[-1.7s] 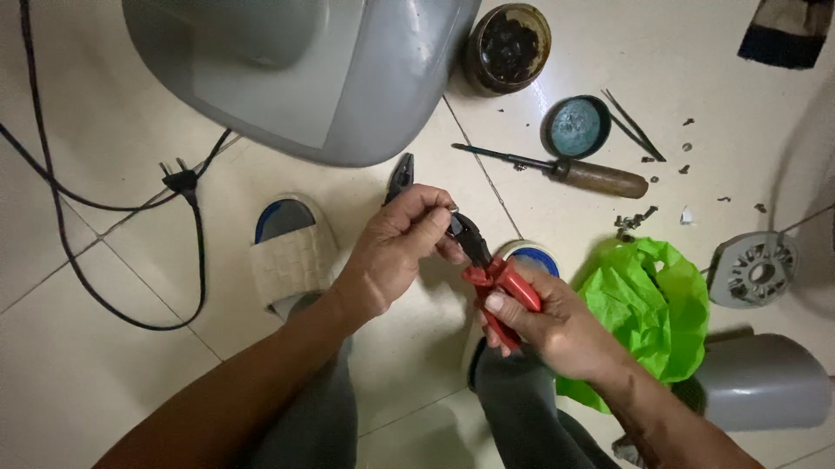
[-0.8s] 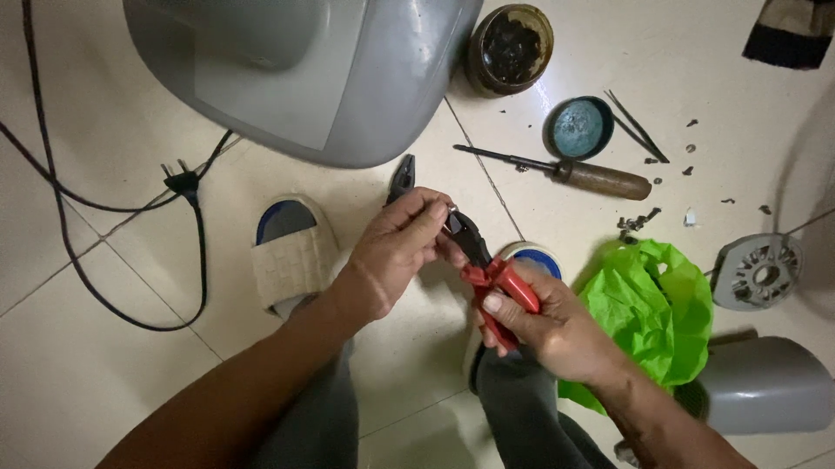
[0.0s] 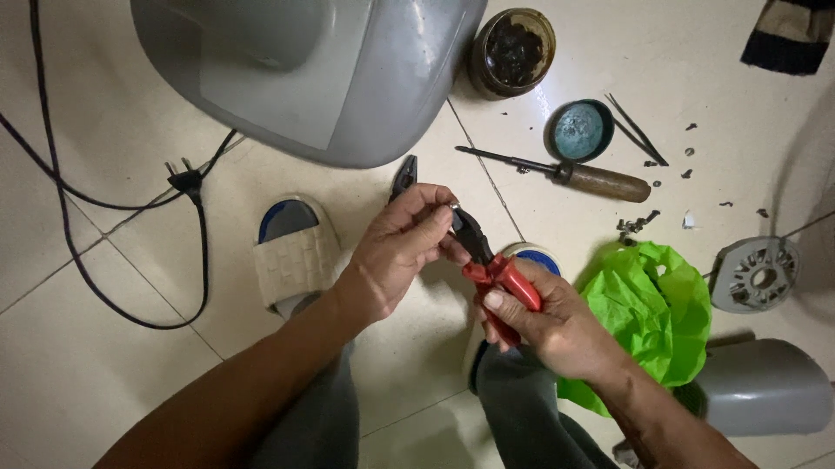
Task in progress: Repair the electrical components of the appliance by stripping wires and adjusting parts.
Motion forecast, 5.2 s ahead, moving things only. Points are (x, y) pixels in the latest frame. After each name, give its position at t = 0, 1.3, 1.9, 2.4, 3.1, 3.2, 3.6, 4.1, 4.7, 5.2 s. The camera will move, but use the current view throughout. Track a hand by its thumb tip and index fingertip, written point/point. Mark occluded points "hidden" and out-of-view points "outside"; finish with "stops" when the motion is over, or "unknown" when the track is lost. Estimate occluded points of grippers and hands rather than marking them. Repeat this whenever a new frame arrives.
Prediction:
left hand: (444, 208)/(455, 208) (439, 200)/(454, 208) (437, 202)/(447, 206) (437, 206)/(453, 212) (431, 204)/(451, 203) (437, 215)/(450, 205) (435, 215)/(443, 212) (437, 209)/(442, 211) (439, 206)/(443, 220) (441, 213)/(454, 210)
right hand: (489, 299)/(479, 300) (480, 302)/(479, 306) (477, 300)/(477, 307) (477, 301)/(475, 305) (479, 296)/(489, 300) (479, 296)/(484, 296) (473, 301)/(473, 295) (474, 299)/(476, 306) (474, 307)/(477, 310) (476, 297)/(494, 311)

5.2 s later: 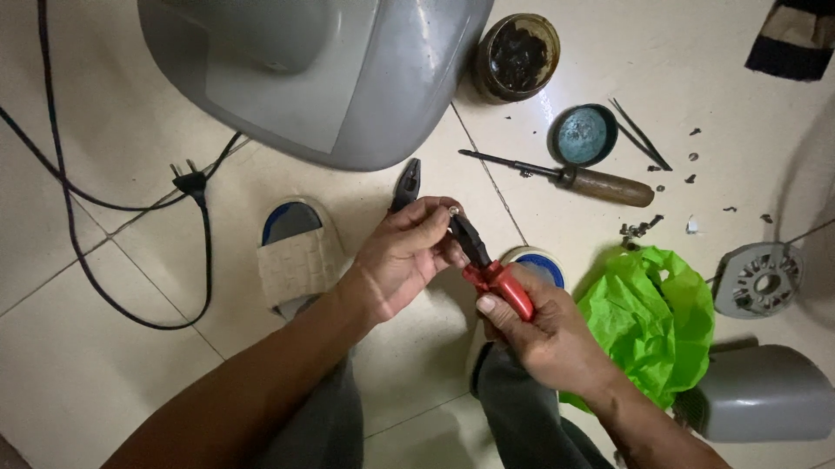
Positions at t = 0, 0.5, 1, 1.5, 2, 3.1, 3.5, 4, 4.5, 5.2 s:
red-handled diagonal cutters: (488, 271) (488, 272) (487, 278) (490, 279) (496, 270) (533, 288) (522, 283) (512, 282) (517, 279) (526, 280)
small metal screw terminal: (454, 211) (452, 211) (453, 215) (460, 213) (466, 206) (512, 214) (498, 211) (489, 211) (496, 210) (504, 209)
left hand: (444, 218)/(457, 215) (443, 218)/(455, 210) (442, 216)/(443, 220) (452, 211)/(455, 224) (456, 217)/(465, 209) (502, 222)/(512, 214) (487, 208)/(507, 210) (476, 204)/(496, 214) (487, 215)/(496, 214) (498, 201)/(518, 219)
right hand: (478, 303)/(496, 316) (480, 303)/(480, 300) (478, 309)/(471, 300) (483, 309)/(476, 322) (488, 305)/(483, 304) (528, 315)/(503, 304) (515, 311)/(501, 308) (504, 310)/(498, 315) (508, 307)/(501, 311) (528, 311)/(511, 314)

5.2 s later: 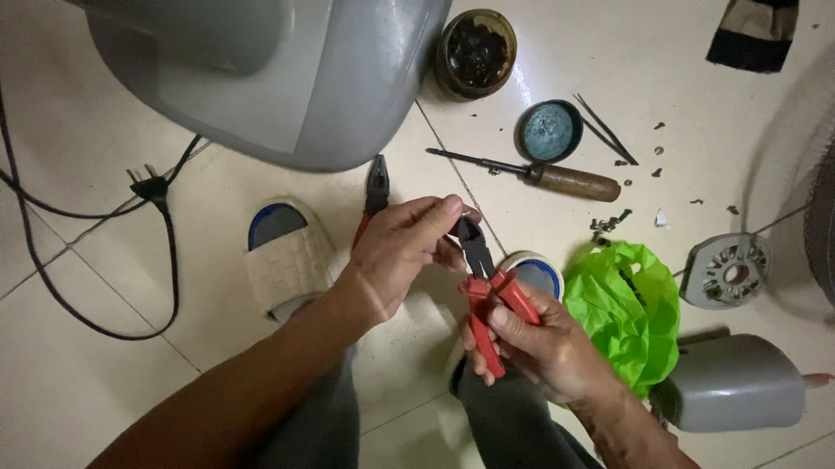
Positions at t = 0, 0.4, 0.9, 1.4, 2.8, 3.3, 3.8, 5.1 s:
left hand: (455, 202)/(478, 220) (446, 220)/(464, 203) (451, 215)/(456, 209) (447, 204)/(450, 228) (439, 206)/(448, 236) (445, 222)/(458, 213) (438, 217)/(451, 219) (446, 224)/(452, 229)

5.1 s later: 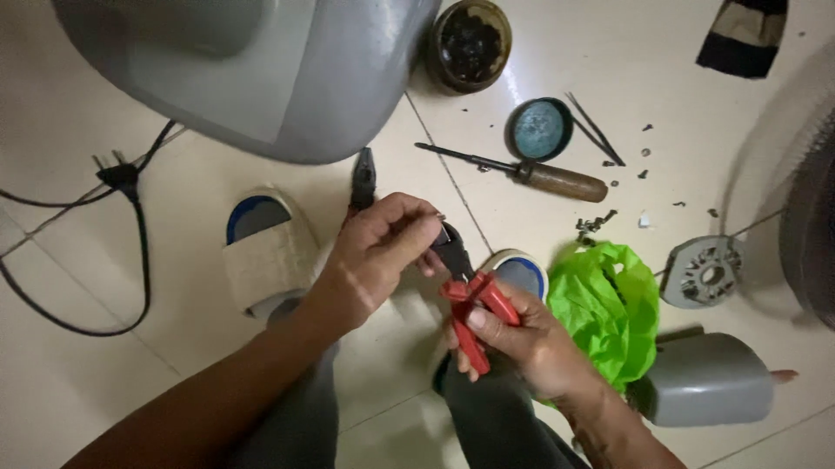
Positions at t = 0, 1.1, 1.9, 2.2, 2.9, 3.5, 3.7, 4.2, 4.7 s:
red-handled diagonal cutters: (467, 285) (459, 265) (400, 232) (385, 233) (373, 225) (366, 220) (366, 222) stops
small metal screw terminal: (440, 218) (442, 189) (436, 171) (427, 177) (422, 173) (419, 177) (423, 180) (423, 183) (428, 191)
wooden-handled screwdriver: (518, 171) (518, 171) (522, 178) (528, 237) (510, 298) stops
left hand: (435, 225)/(442, 230) (469, 360)/(504, 286) (430, 235)/(409, 149) (411, 236)/(403, 175) (394, 232)/(387, 173) (372, 230)/(378, 170) (368, 227)/(378, 178) (376, 242)/(380, 177) (395, 241)/(409, 174)
right hand: (466, 315)/(455, 324) (458, 333)/(423, 285) (545, 202)/(555, 179) (528, 271)/(538, 249) (529, 346)/(522, 316) (533, 342)/(513, 313) (507, 342)/(522, 294) (511, 326)/(505, 291) (512, 321)/(505, 292)

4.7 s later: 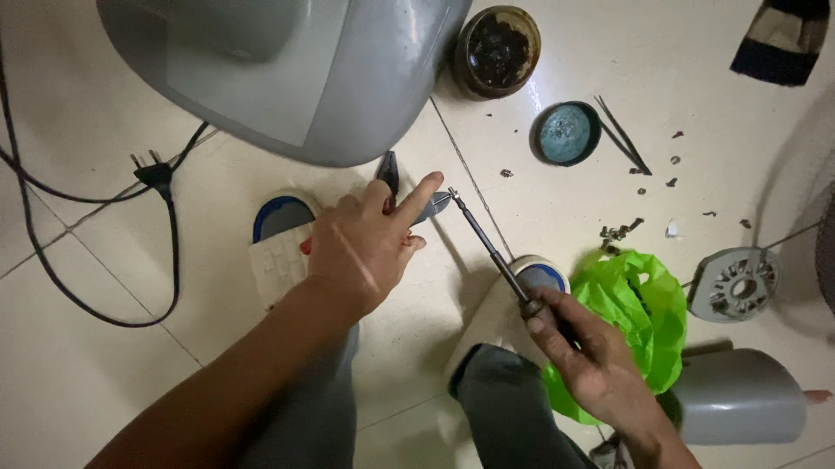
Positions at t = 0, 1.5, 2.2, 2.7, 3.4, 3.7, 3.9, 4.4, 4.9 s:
red-handled diagonal cutters: (390, 228) (406, 239) (410, 245) (411, 247) stops
small metal screw terminal: (453, 193) (471, 216) (477, 219) (473, 220) (474, 226) (474, 226) (474, 227) (477, 232) (479, 235)
wooden-handled screwdriver: (528, 305) (527, 306) (530, 310) (532, 317) (532, 319) (534, 320) (535, 321) stops
left hand: (418, 242)/(434, 176) (437, 264)/(459, 203) (447, 241)/(468, 212) (441, 245)/(468, 207) (446, 241)/(470, 211) (444, 246)/(470, 212) (444, 249)/(470, 213) (443, 252)/(474, 218) (443, 248)/(476, 223)
right hand: (534, 327)/(528, 297) (519, 307)/(518, 318) (513, 313)/(515, 306) (509, 313)/(517, 327) (514, 302)/(511, 325) (510, 301)/(515, 315) (508, 300)/(517, 308) (500, 301)/(515, 306) (493, 301)/(517, 308)

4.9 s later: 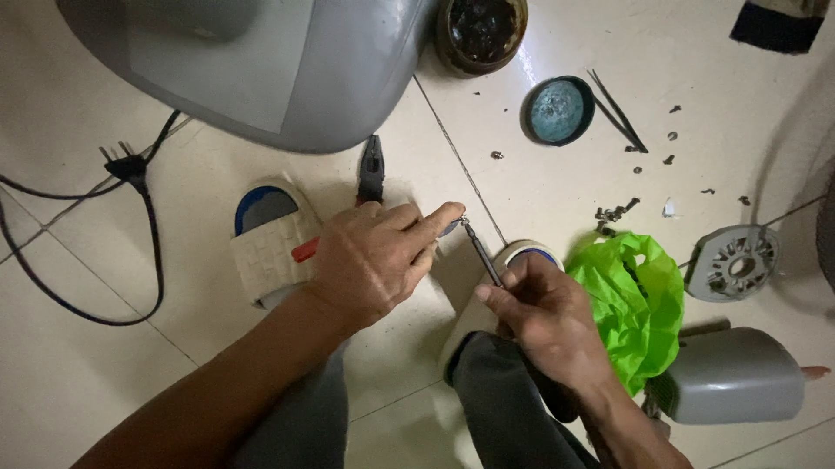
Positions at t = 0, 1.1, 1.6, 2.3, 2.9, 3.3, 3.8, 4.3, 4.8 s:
red-handled diagonal cutters: (394, 242) (413, 253) (421, 251) (428, 269) (439, 277) (449, 281) (445, 267) (453, 268) (454, 268)
small metal screw terminal: (465, 221) (473, 208) (477, 207) (478, 233) (491, 244) (500, 249) (490, 227) (504, 226) hidden
wooden-handled screwdriver: (518, 315) (568, 295) (620, 284) (631, 309) (655, 313) (592, 274) (603, 251) (624, 256) (624, 256)
left hand: (428, 237)/(461, 209) (457, 268)/(480, 207) (458, 268)/(488, 224) (462, 293)/(490, 247) (476, 300)/(495, 254) (488, 299)/(491, 253) (492, 277)/(475, 228) (492, 284)/(477, 224) (487, 285)/(477, 218)
right hand: (482, 290)/(507, 296) (535, 262)/(528, 261) (583, 271)/(601, 256) (618, 305)/(611, 307) (630, 300)/(632, 305) (559, 239)/(567, 250) (569, 241)/(580, 200) (525, 233)/(508, 232) (513, 234)/(523, 256)

